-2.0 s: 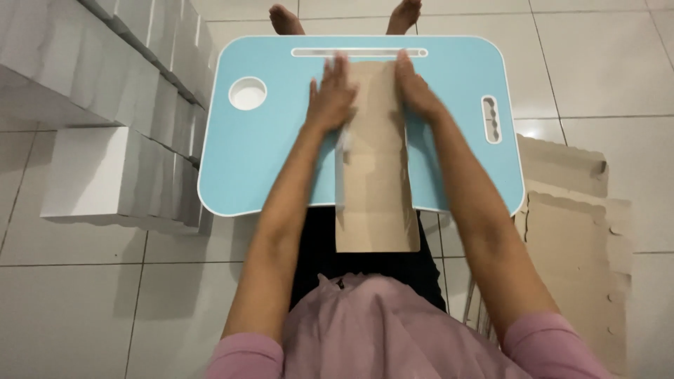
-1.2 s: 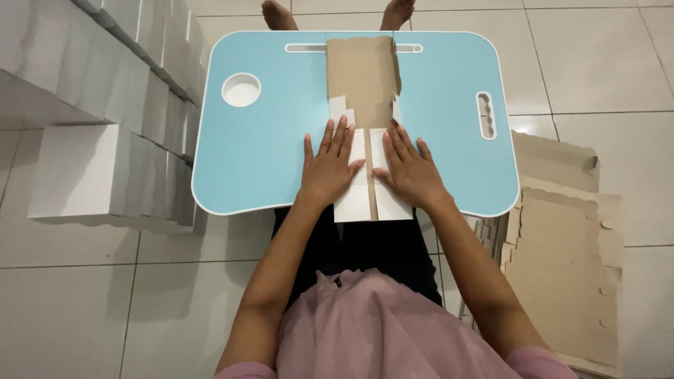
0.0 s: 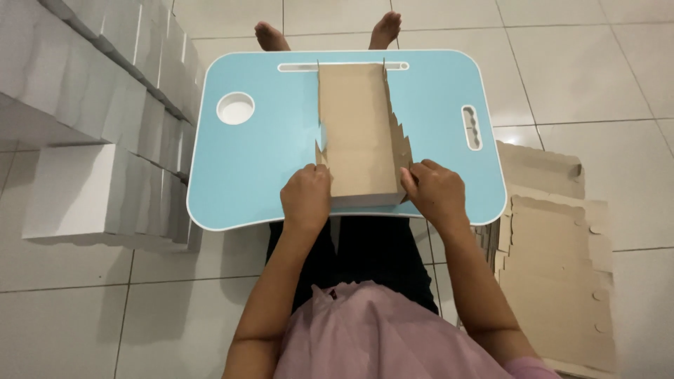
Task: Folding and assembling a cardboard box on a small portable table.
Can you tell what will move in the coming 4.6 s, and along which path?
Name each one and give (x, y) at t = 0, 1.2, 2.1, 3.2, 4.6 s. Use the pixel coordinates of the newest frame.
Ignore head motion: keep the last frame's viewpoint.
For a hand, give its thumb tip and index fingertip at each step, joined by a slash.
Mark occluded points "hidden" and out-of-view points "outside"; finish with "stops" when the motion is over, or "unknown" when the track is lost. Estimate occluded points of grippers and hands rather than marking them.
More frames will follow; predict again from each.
brown and white cardboard box: (358, 135) (349, 125) (352, 125) (376, 121) (369, 119)
left hand: (320, 180)/(319, 183) (369, 185)/(368, 168) (382, 187)/(388, 172) (349, 178)/(347, 156) (356, 168)/(341, 150)
right hand: (403, 170)/(413, 180) (391, 172)/(395, 159) (387, 170)/(390, 163) (366, 188)/(368, 177) (354, 184)/(350, 178)

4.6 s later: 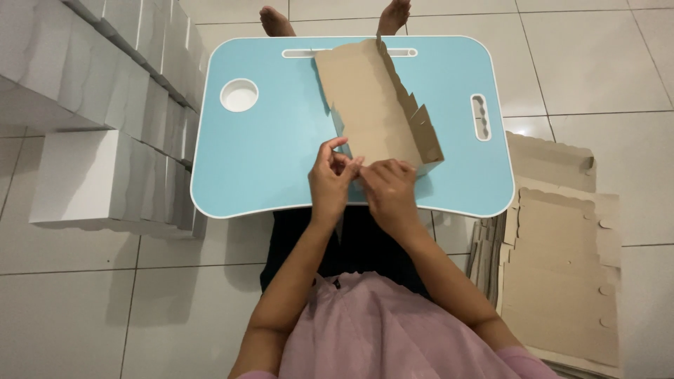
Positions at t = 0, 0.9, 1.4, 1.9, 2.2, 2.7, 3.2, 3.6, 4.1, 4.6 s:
brown and white cardboard box: (376, 109) (357, 100) (351, 91) (350, 93) (354, 92) (358, 103) (361, 93) (371, 94) (374, 105) (373, 108)
left hand: (361, 160)/(346, 141) (383, 76)/(386, 76) (380, 105)/(390, 93) (390, 115)/(393, 104) (390, 121)/(395, 113) (298, 130)/(299, 125) (308, 114)/(309, 118) (308, 114)/(313, 117) stops
right hand: (359, 176)/(355, 170) (408, 107)/(405, 121) (411, 104)/(407, 116) (402, 107)/(401, 119) (393, 108)/(399, 114) (410, 111)/(414, 118) (320, 110)/(320, 105) (335, 110)/(329, 104) (330, 114)/(331, 119) (335, 102)/(333, 104)

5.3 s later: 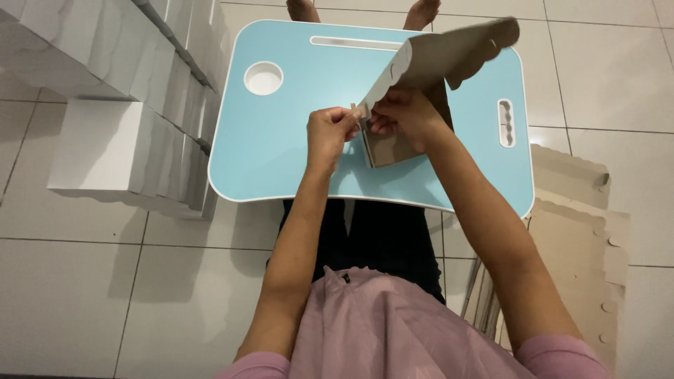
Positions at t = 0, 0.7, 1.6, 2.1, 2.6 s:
brown and white cardboard box: (418, 99) (415, 111) (396, 97) (386, 91) (402, 123)
left hand: (356, 117)/(361, 120) (357, 124)/(356, 123) (344, 81)/(342, 49) (333, 66)/(321, 33) (413, 83)/(409, 79)
right hand: (376, 104)/(373, 107) (370, 114)/(378, 126) (435, 108)/(444, 68) (429, 88)/(446, 48) (429, 107)/(437, 90)

